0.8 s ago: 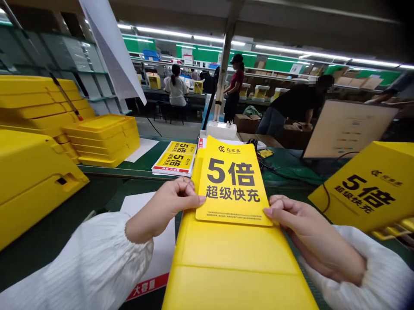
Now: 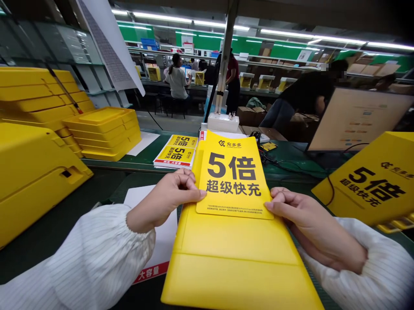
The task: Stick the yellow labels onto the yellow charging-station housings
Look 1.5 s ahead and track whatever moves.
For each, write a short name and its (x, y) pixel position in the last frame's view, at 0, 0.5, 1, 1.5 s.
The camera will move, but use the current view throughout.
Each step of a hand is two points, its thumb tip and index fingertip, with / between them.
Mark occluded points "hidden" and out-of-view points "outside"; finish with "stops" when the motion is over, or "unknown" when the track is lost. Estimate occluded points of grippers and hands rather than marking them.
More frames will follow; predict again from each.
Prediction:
yellow charging-station housing: (233, 245) (233, 245) (233, 245) (228, 225)
left hand: (209, 193)/(191, 197) (209, 193)/(190, 196) (208, 194)/(190, 198) (203, 202)/(185, 181)
right hand: (264, 202)/(279, 211) (264, 204)/(279, 211) (264, 204)/(280, 213) (259, 207)/(260, 194)

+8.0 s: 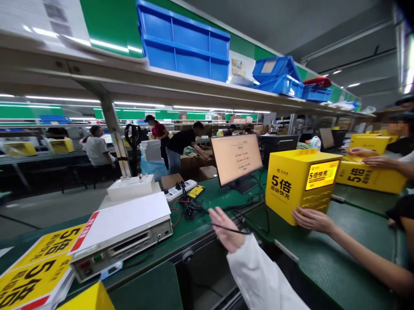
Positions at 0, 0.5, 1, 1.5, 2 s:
black power cable: (232, 230) (221, 235) (203, 242) outside hidden

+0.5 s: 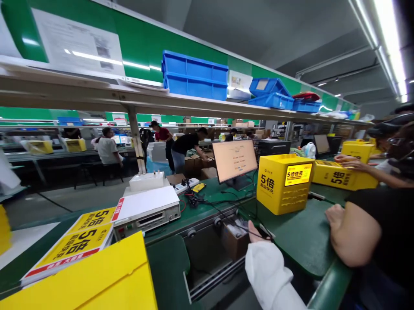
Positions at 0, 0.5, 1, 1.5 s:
black power cable: (216, 211) (204, 211) (172, 231) (3, 231)

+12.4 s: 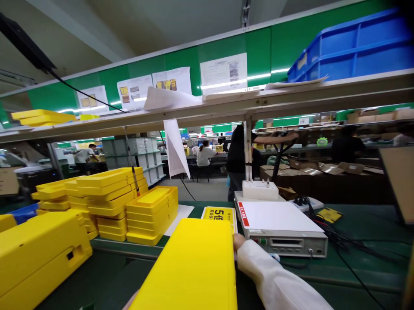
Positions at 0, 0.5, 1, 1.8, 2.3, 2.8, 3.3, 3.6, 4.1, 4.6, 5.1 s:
yellow charging-station housing: (193, 267) outside stops
yellow printed label: (219, 214) (155, 211) hidden hidden hidden hidden (203, 268) (206, 236) (199, 252) (198, 286) (200, 283)
label backing sheet with red strip: (219, 220) (175, 270) outside hidden outside outside stops
right hand: (224, 226)/(225, 227) outside unknown

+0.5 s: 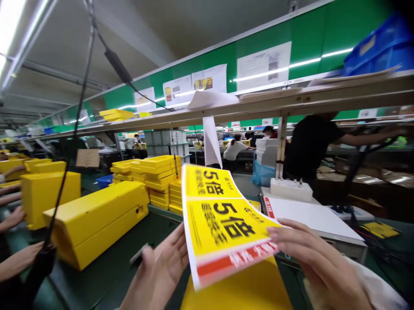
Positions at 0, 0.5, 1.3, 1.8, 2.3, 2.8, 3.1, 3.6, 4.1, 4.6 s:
yellow printed label: (210, 183) (155, 249) (125, 277) (222, 245) (347, 203) (243, 219) (243, 205) (237, 215) (234, 237) (235, 236)
label backing sheet with red strip: (223, 220) (209, 244) (146, 276) (164, 253) (155, 268) stops
left hand: (159, 240)/(191, 223) outside/(205, 264) outside (128, 250)/(126, 236) (176, 242)/(179, 228) (221, 222)/(224, 219) (212, 227)/(205, 216) (211, 232)/(202, 240) (212, 249)/(201, 255) (213, 246)/(201, 253)

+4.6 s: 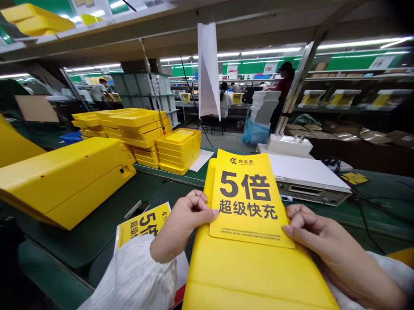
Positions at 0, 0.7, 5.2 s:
label backing sheet with red strip: (148, 232) (148, 232) (138, 284)
left hand: (220, 211)/(204, 218) (221, 211)/(205, 219) outside

